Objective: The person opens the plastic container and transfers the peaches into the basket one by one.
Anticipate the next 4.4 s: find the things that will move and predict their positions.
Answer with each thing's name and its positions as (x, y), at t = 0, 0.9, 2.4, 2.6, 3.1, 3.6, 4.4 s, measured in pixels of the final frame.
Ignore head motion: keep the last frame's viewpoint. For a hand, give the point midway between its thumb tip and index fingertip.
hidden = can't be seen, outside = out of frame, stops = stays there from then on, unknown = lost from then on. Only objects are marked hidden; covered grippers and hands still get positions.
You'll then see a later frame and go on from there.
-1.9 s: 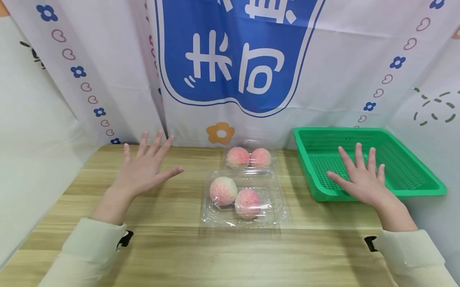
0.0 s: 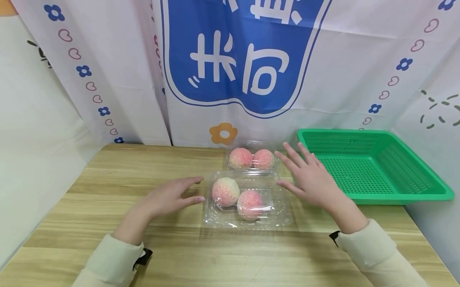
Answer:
left hand: (198, 188) (201, 214) (202, 216) (202, 215) (202, 215) (202, 215) (204, 211)
right hand: (270, 167) (223, 205) (210, 209) (210, 209) (210, 210) (209, 210) (244, 210)

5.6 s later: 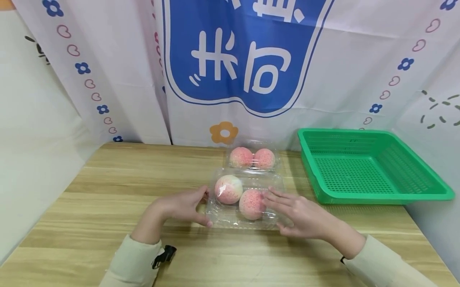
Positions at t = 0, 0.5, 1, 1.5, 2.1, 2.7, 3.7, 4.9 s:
right hand: (263, 210) (263, 208) (265, 207) (269, 190) (275, 144) (277, 126) (284, 157) (247, 194)

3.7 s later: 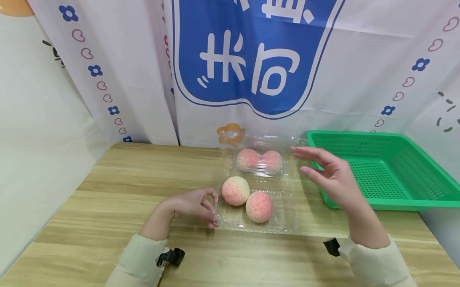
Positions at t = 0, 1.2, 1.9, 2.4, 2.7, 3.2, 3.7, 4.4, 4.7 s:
pink peach: (259, 206) (260, 207) (261, 208) (260, 209) (260, 210) (259, 211) (260, 210) (261, 203) (264, 197)
right hand: (292, 159) (254, 196) (251, 205) (250, 207) (250, 208) (250, 209) (250, 206) (252, 200) (257, 195)

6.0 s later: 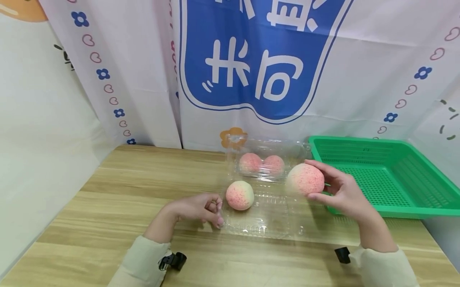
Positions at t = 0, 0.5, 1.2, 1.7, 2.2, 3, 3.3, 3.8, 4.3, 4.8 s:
pink peach: (305, 182) (331, 176) (353, 175) (351, 179) (345, 185) (342, 189) (342, 189) (343, 190) stops
right hand: (300, 179) (326, 173) (347, 172) (343, 175) (336, 180) (331, 185) (331, 185) (333, 185) (336, 180) (332, 168)

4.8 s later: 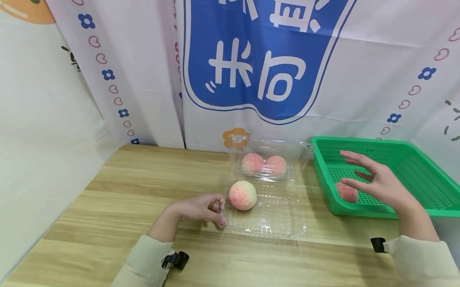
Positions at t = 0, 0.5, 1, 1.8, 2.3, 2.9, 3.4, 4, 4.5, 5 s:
large clear plastic clamshell container: (264, 203) (265, 203) (265, 203) (265, 202) (264, 202) (265, 200) (265, 201) (265, 201) (265, 197) (267, 192)
pink and pale yellow peach: (243, 195) (243, 195) (243, 195) (243, 195) (243, 195) (242, 205) (241, 212) (242, 214) (242, 214) (250, 207)
right hand: (335, 168) (316, 169) (283, 178) (244, 193) (238, 194) (236, 203) (234, 210) (235, 211) (235, 212) (243, 204)

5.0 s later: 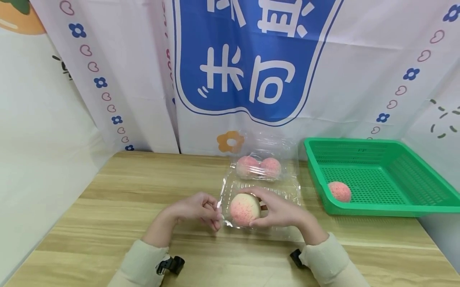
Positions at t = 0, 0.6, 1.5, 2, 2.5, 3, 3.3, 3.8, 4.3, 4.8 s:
large clear plastic clamshell container: (262, 195) (246, 199) (209, 196) (196, 194) (186, 195) (173, 192) (165, 192) (160, 194) (159, 195) (158, 199)
pink and pale yellow peach: (244, 210) (258, 199) (286, 185) (313, 174) (337, 168) (357, 167) (367, 169) (370, 176) (364, 186) (362, 190)
left hand: (214, 218) (200, 210) (159, 210) (142, 214) (132, 213) (120, 211) (112, 212) (107, 210) (108, 211) (106, 216)
right hand: (237, 207) (252, 198) (280, 185) (307, 173) (331, 168) (352, 166) (362, 167) (363, 174) (357, 182) (353, 187)

